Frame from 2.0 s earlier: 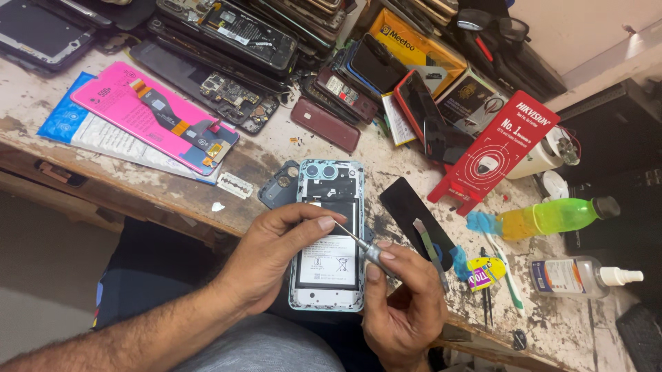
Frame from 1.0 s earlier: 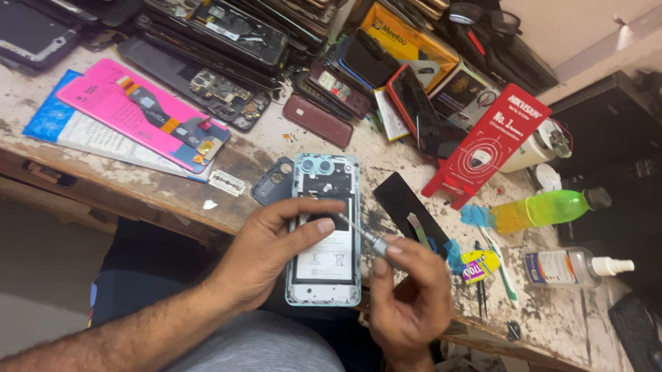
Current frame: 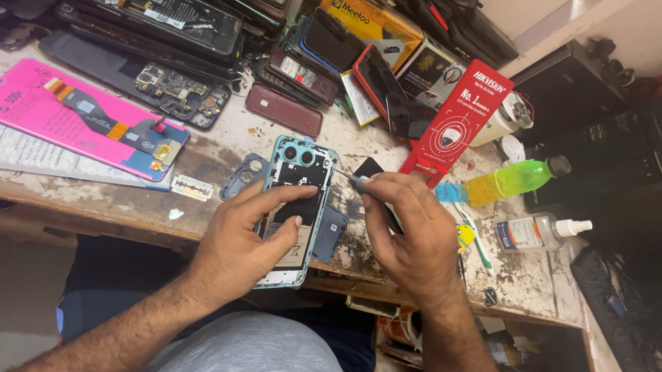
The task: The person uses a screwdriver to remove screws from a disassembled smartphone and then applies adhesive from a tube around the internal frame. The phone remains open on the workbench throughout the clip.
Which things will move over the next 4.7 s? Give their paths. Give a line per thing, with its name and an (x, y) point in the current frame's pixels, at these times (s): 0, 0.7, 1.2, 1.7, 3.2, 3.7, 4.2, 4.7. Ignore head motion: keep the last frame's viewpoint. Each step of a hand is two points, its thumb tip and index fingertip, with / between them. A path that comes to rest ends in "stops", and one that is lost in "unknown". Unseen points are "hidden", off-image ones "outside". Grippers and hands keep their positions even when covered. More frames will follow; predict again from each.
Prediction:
open light-blue smartphone: (292, 213) (290, 215) (297, 219) (305, 230) (312, 246) (305, 242) (293, 217) (291, 213)
small silver screwdriver: (360, 183) (363, 176) (360, 179) (388, 191) (307, 124) (316, 120) (359, 192) (354, 196)
left hand: (296, 223)/(312, 190) (294, 225)/(309, 177) (300, 228)/(294, 145) (310, 238)/(311, 154) (313, 255)/(342, 228) (312, 244)/(331, 228) (305, 197)/(318, 180) (300, 195)/(306, 190)
right hand: (367, 200)/(371, 185) (367, 184)/(390, 180) (369, 189)/(390, 180) (393, 196)/(409, 190) (310, 120)/(314, 113) (320, 116)/(323, 112) (374, 188)/(369, 182) (364, 193)/(362, 186)

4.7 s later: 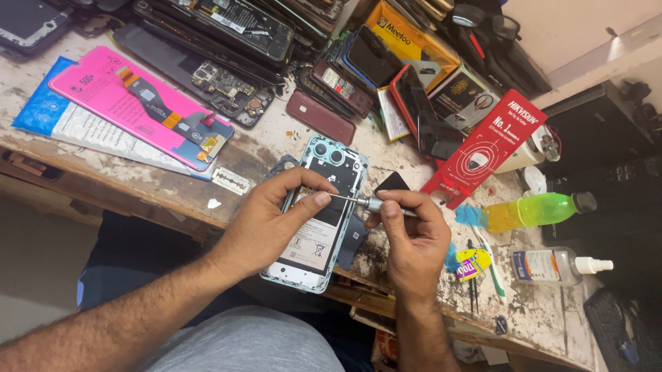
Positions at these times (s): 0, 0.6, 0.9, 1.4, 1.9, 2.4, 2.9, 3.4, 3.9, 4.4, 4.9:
small silver screwdriver: (375, 206) (373, 212) (368, 213) (362, 213) (373, 204) (375, 172) stops
left hand: (326, 198)/(331, 194) (324, 202)/(326, 200) (320, 200)/(322, 199) (314, 194)/(321, 196) (322, 200)/(332, 178) (325, 220)/(343, 190) (325, 222)/(343, 196) (324, 224)/(343, 197) (323, 223)/(342, 197) (323, 223)/(342, 197) (327, 229)/(346, 205)
right hand: (387, 204)/(384, 197) (385, 217)/(387, 207) (378, 222)/(382, 212) (369, 223)/(375, 213) (378, 212)/(387, 204) (380, 181)/(385, 172) (380, 177)/(398, 167) (384, 173)/(403, 163) (385, 176)/(408, 179) (375, 175)/(395, 167) (380, 177)/(398, 162)

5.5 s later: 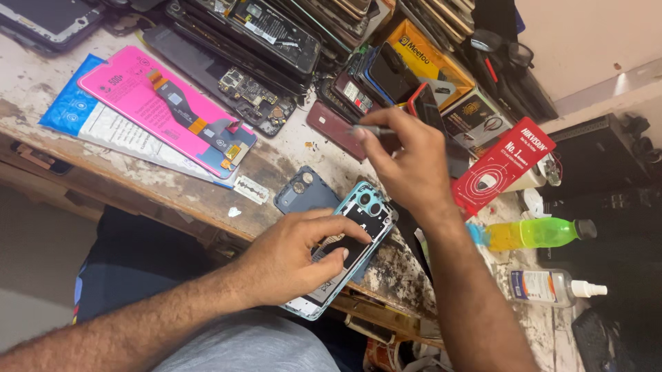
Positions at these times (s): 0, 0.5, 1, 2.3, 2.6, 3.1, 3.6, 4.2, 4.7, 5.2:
open light-blue smartphone: (337, 251) (339, 252) (324, 245) (307, 218) (307, 217) (308, 217) (313, 220) (323, 228) stops
small silver screwdriver: (362, 130) (347, 130) (380, 164) (369, 211) (367, 212) (368, 215) (393, 209) (364, 197) stops
left hand: (341, 257)/(361, 240) (342, 259)/(360, 243) (329, 235)/(336, 222) (323, 206)/(330, 200) (319, 201)/(327, 197) (319, 201)/(326, 198) (326, 207)/(328, 157) (330, 229)/(316, 140) (331, 230)/(318, 141) (333, 231)/(321, 142)
right hand: (363, 133)/(370, 123) (339, 133)/(346, 124) (387, 158)/(390, 150) (380, 212)/(373, 204) (376, 217)/(374, 206) (373, 222)/(377, 207) (390, 216)/(397, 201) (357, 204)/(366, 190) stops

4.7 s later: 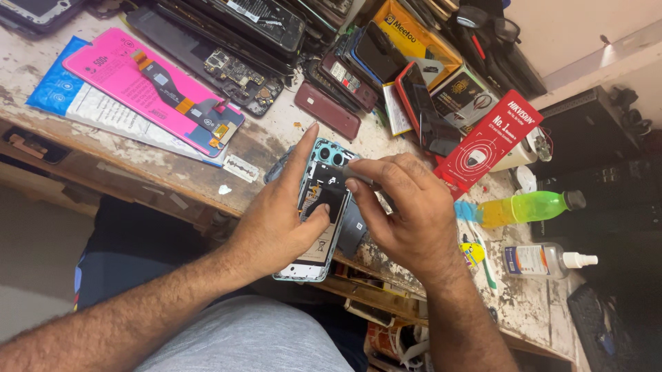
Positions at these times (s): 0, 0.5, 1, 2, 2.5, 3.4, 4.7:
open light-blue smartphone: (317, 210) (316, 211) (318, 211) (315, 212) (315, 212) (315, 219) (343, 204)
small silver screwdriver: (354, 174) (353, 173) (351, 173) hidden hidden (417, 173) hidden
left hand: (325, 212)/(308, 122) (326, 213)/(310, 124) (326, 213)/(310, 126) (323, 213)/(308, 124) (322, 214)/(306, 125) (320, 213)/(308, 126) (339, 180)/(339, 142)
right hand: (352, 183)/(355, 166) (351, 182)/(355, 165) (348, 182)/(349, 165) (339, 171)/(361, 169) (336, 172)/(368, 171) (418, 175)/(429, 172) (355, 214)/(362, 202)

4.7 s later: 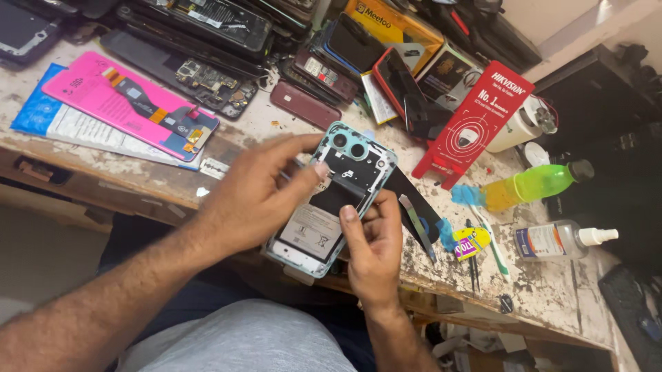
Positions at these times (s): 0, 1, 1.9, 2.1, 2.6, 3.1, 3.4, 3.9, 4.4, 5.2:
open light-blue smartphone: (332, 199) (340, 193) (344, 184) (341, 185) (322, 185) (270, 214) (167, 186) (245, 183) (248, 191) (312, 225)
yellow adhesive tube: (470, 244) (470, 244) (470, 244) (470, 244) (470, 244) (470, 244) (470, 244) (465, 238) (507, 235) (372, 229)
left hand: (322, 176)/(321, 138) (329, 157)/(317, 146) (251, 98)/(250, 86) (292, 139)/(289, 154) (297, 169)/(309, 179) (255, 195)/(263, 171) (163, 180)/(170, 149) (242, 173)/(218, 85) (249, 187)/(255, 157) (325, 231)/(331, 210)
right hand: (347, 209)/(354, 196) (367, 195)/(366, 178) (369, 184)/(366, 168) (368, 186)/(365, 169) (338, 202)/(343, 164) (307, 217)/(314, 168) (411, 202)/(413, 194) (462, 239)/(475, 226) (486, 235)/(518, 228) (372, 237)/(384, 216)

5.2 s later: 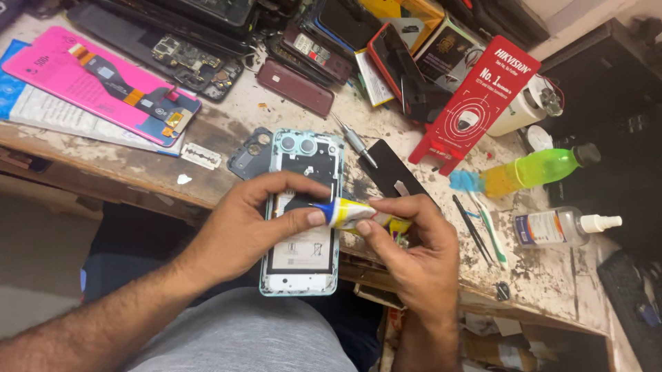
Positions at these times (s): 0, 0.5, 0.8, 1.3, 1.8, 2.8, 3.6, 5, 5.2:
open light-blue smartphone: (303, 213) (306, 220) (311, 219) (307, 224) (306, 230) (307, 230) (303, 218) (283, 179) (279, 171)
yellow adhesive tube: (364, 217) (364, 204) (372, 210) (400, 206) (393, 185) (394, 194) (377, 204) (367, 222) (366, 224)
left hand: (317, 219)/(323, 198) (317, 219)/(318, 214) (323, 221)/(323, 213) (320, 236)/(320, 172) (315, 244)/(303, 151) (313, 243)/(299, 151) (310, 231)/(289, 136) (300, 189)/(253, 93) (294, 181)/(243, 93)
right hand: (366, 225)/(378, 203) (387, 198)/(374, 200) (387, 203)/(375, 199) (405, 193)/(391, 193) (392, 168)/(394, 187) (392, 174)/(398, 201) (377, 184)/(388, 207) (367, 206)/(378, 218) (364, 207)/(380, 222)

